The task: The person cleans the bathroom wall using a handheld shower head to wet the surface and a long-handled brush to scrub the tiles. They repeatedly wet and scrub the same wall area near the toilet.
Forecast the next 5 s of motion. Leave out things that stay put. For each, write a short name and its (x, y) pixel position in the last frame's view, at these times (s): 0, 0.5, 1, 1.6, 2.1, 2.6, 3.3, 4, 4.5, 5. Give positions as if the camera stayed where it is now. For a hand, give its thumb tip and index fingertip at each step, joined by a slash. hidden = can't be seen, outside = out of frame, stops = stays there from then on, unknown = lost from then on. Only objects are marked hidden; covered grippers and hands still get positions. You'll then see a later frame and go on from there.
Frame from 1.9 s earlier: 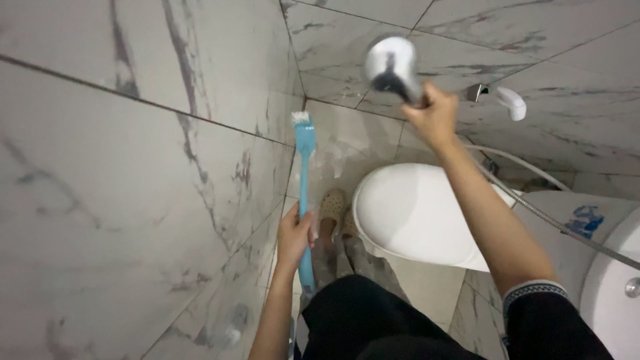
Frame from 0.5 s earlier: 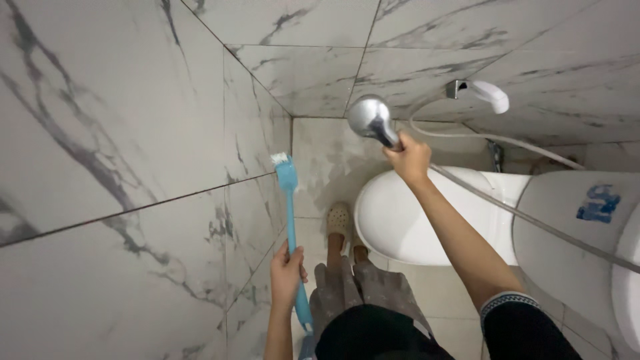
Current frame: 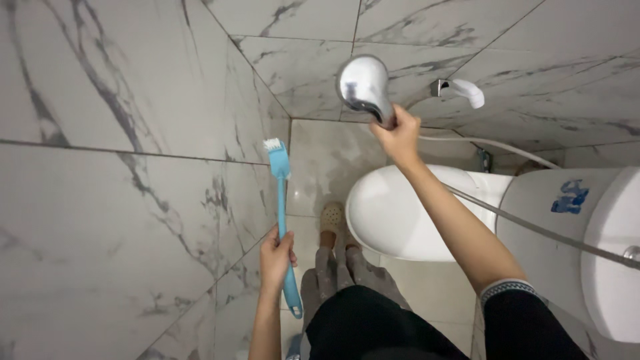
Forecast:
blue long-handled scrub brush: (282, 218) (280, 225) (290, 215) (302, 186) (318, 182) (319, 182) (317, 184) (310, 188) (311, 187) (328, 159)
chrome handheld shower head: (372, 98) (321, 84) (424, 64) outside outside outside (558, 42) (442, 80) (432, 98) (492, 100)
left hand: (291, 232)/(291, 227) (290, 239)/(290, 234) (298, 224)/(300, 227) (309, 195)/(309, 194) (323, 192)/(325, 186) (325, 194)/(326, 184) (323, 198)/(323, 190) (317, 207)/(314, 191) (317, 214)/(308, 196) (334, 188)/(325, 171)
right hand: (373, 122)/(386, 120) (328, 109)/(340, 106) (418, 92)/(449, 97) outside outside/(595, 25) outside (538, 71)/(543, 84) (435, 105)/(461, 105) (430, 117)/(455, 122) (483, 121)/(509, 133)

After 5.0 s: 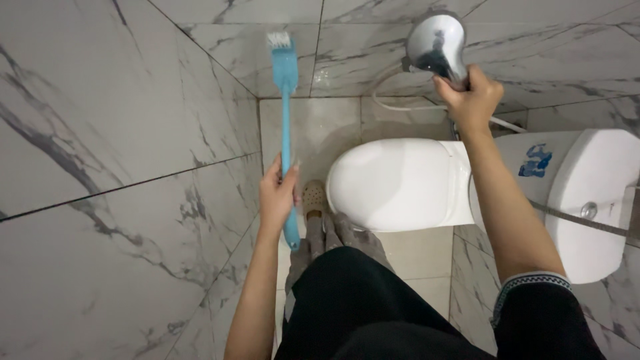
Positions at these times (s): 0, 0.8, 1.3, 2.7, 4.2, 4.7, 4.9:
blue long-handled scrub brush: (286, 138) (281, 129) (278, 124) (277, 126) (365, 131) (370, 114) (372, 113)
chrome handheld shower head: (444, 57) (421, 53) (352, 50) (437, 54) outside outside outside
left hand: (295, 167)/(286, 150) (290, 156)/(280, 139) (287, 152)/(281, 136) (287, 154)/(284, 142) (368, 146)/(365, 146) (372, 139)/(365, 122) (373, 138)/(369, 125)
right hand: (438, 79)/(464, 89) (414, 72)/(440, 82) (354, 66)/(380, 64) (431, 72)/(458, 74) outside outside outside

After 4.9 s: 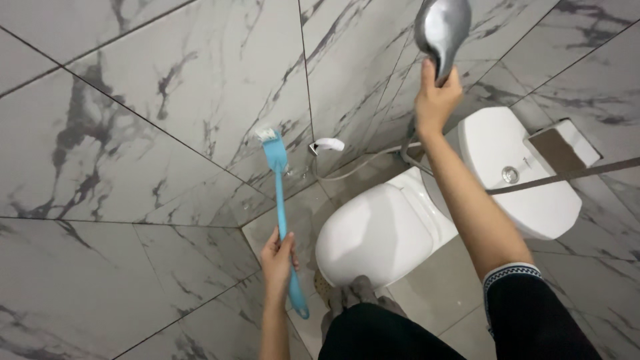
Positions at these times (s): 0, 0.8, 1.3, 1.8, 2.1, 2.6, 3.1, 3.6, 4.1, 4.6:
blue long-handled scrub brush: (281, 215) (281, 213) (279, 211) (279, 211) (280, 209) (282, 214) (285, 217) (289, 217) (309, 219) (313, 253)
chrome handheld shower head: (442, 42) (417, 89) (421, 112) (399, 141) (405, 140) (460, 68) (463, 75) (466, 80) (428, 123) (330, 214)
left hand: (291, 234)/(287, 223) (292, 236)/(284, 223) (290, 237)/(278, 223) (290, 238)/(283, 225) (291, 238)/(282, 225) (293, 238)/(286, 226) (294, 235)/(289, 223) (300, 237)/(290, 224) (318, 237)/(316, 234) (322, 242)/(322, 237)
right hand: (427, 60)/(431, 76) (410, 104)/(411, 108) (411, 124)/(413, 134) (392, 149)/(395, 159) (398, 149)/(401, 160) (448, 75)/(447, 86) unknown

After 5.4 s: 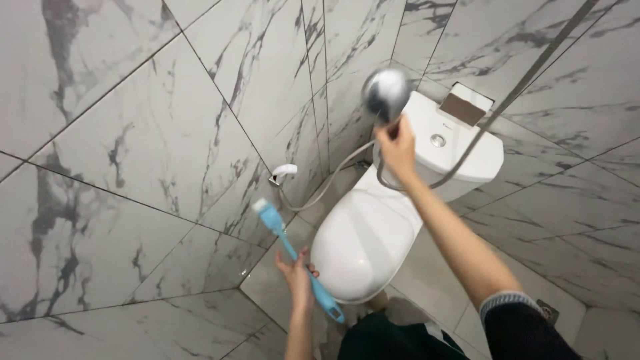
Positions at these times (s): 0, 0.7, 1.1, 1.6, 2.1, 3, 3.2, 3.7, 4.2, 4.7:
blue long-handled scrub brush: (294, 256) (346, 194) (372, 182) (378, 183) (387, 185) (394, 189) (393, 188) (395, 176) (386, 132) (378, 106)
chrome handheld shower head: (388, 106) outside outside outside outside (429, 38) (419, 45) (422, 37) (409, 44) (385, 75)
left hand: (301, 255)/(280, 249) (355, 206)/(344, 192) (382, 189)/(365, 177) (389, 187)/(373, 177) (398, 188)/(380, 179) (406, 193)/(385, 187) (406, 192)/(386, 185) (406, 180)/(384, 174) (414, 131)/(402, 121) (405, 101)/(389, 98)
right hand: (380, 130)/(387, 126) outside outside outside (438, 22)/(441, 5) (424, 66)/(425, 57) (422, 71)/(422, 61) (420, 64)/(422, 56) (408, 68)/(412, 67) (394, 87)/(395, 88)

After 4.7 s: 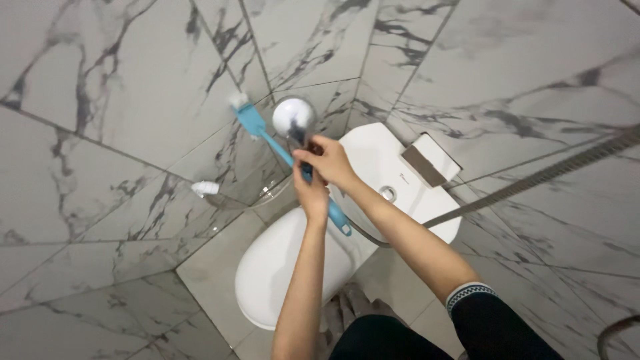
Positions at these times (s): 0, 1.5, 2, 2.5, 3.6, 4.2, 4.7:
blue long-handled scrub brush: (290, 162) outside outside outside outside outside outside
chrome handheld shower head: (298, 135) (498, 358) outside outside (428, 308) (442, 239) (393, 193)
left hand: (318, 164)/(305, 155) outside outside outside outside outside outside
right hand: (297, 153)/(303, 152) outside outside outside (449, 343)/(449, 339) (439, 269)/(448, 252) (421, 231)/(406, 206)

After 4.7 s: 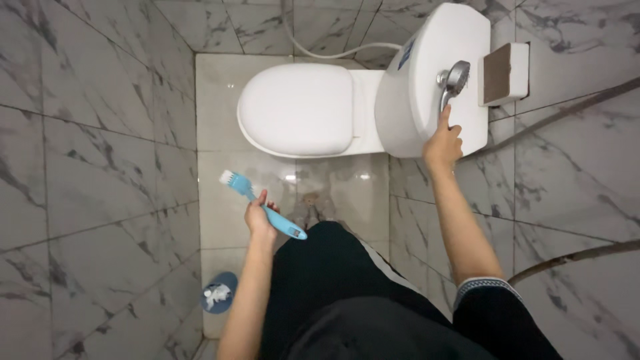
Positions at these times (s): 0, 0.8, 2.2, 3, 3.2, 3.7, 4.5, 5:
blue long-handled scrub brush: (262, 206) (293, 214) outside outside outside outside outside outside
left hand: (262, 195)/(262, 193) (301, 204)/(282, 209) outside outside outside outside outside outside
right hand: (438, 140)/(450, 108) (432, 135)/(456, 102) outside outside outside outside outside outside

